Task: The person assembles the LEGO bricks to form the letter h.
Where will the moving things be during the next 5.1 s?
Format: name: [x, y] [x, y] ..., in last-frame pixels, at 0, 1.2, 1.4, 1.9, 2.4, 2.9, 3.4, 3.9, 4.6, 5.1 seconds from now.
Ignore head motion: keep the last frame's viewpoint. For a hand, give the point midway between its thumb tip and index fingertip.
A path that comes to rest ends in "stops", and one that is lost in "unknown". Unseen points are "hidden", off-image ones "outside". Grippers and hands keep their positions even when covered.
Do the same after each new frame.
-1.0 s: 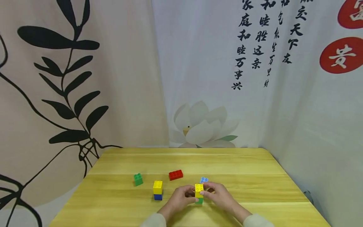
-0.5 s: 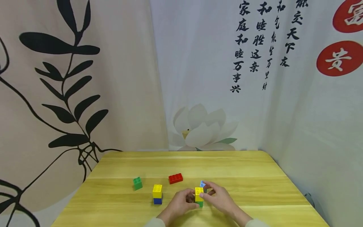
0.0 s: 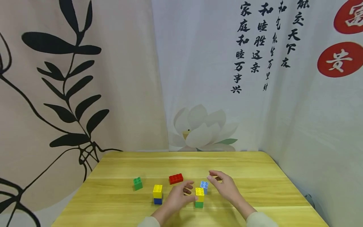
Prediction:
long red brick: [176, 179] [176, 179] [176, 179] [176, 179] [176, 179] [176, 179] [175, 178] [178, 178] [183, 170] [190, 169]
yellow and blue brick stack: [158, 195] [158, 195] [158, 195] [158, 195] [158, 195] [158, 193] [158, 193] [157, 193] [159, 194] [166, 194]
left hand: [194, 190] [157, 170] [154, 176] [150, 189] [151, 189] [152, 192] [152, 192] [153, 192] [155, 194] [162, 195]
right hand: [205, 173] [196, 167] [196, 167] [189, 167] [184, 168] [179, 171] [176, 175] [179, 177] [184, 171] [191, 170]

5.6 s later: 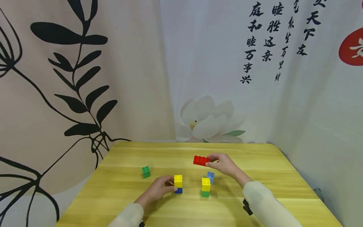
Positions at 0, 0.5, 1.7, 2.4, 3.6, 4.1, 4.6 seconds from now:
long red brick: [201, 161] [202, 164] [198, 173] [197, 177] stops
yellow and blue brick stack: [178, 184] [186, 185] [191, 186] [193, 188] stops
left hand: [174, 184] [182, 185] [187, 186] [189, 186] [189, 179] stops
right hand: [202, 161] [204, 164] [199, 172] [199, 176] stops

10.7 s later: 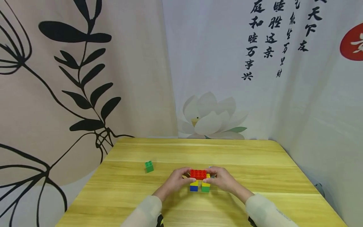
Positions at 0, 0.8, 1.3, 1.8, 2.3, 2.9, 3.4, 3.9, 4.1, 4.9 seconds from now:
right hand: [199, 177] [199, 174] [199, 175] [200, 173] [199, 173] [199, 173] [198, 173] [199, 174] [199, 173] [209, 169]

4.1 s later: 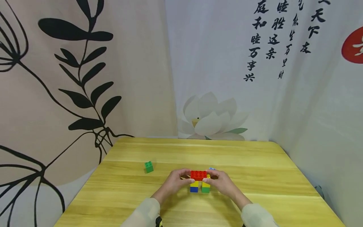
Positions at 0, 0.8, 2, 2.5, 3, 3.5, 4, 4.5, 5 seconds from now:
long red brick: [199, 175] [202, 178] [206, 182] [205, 182] [206, 182] [206, 182] [205, 182] [213, 190] [213, 190]
yellow and blue brick stack: [194, 187] [198, 190] [202, 194] [202, 195] [203, 194] [202, 194] [201, 194] [210, 204] [211, 204]
yellow and green brick stack: [206, 187] [211, 193] stops
light blue square brick: [212, 169] [212, 169] [212, 169] [212, 169] [221, 178] [221, 178] [220, 179] [231, 186] [233, 183]
left hand: [191, 176] [194, 178] [198, 183] [197, 183] [198, 183] [198, 183] [197, 183] [204, 191] [205, 192]
right hand: [200, 175] [211, 171] [223, 171] [220, 173] [217, 175] [216, 176] [216, 177] [224, 183] [226, 179]

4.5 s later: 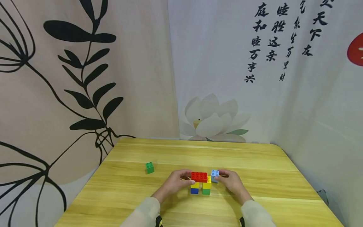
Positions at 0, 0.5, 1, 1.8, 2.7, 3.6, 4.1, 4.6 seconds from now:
light blue square brick: [215, 175] [216, 173] [216, 169] [212, 165] [204, 163] [197, 168] stops
right hand: [213, 174] [214, 170] [214, 167] [210, 162] [201, 162] [194, 167] stops

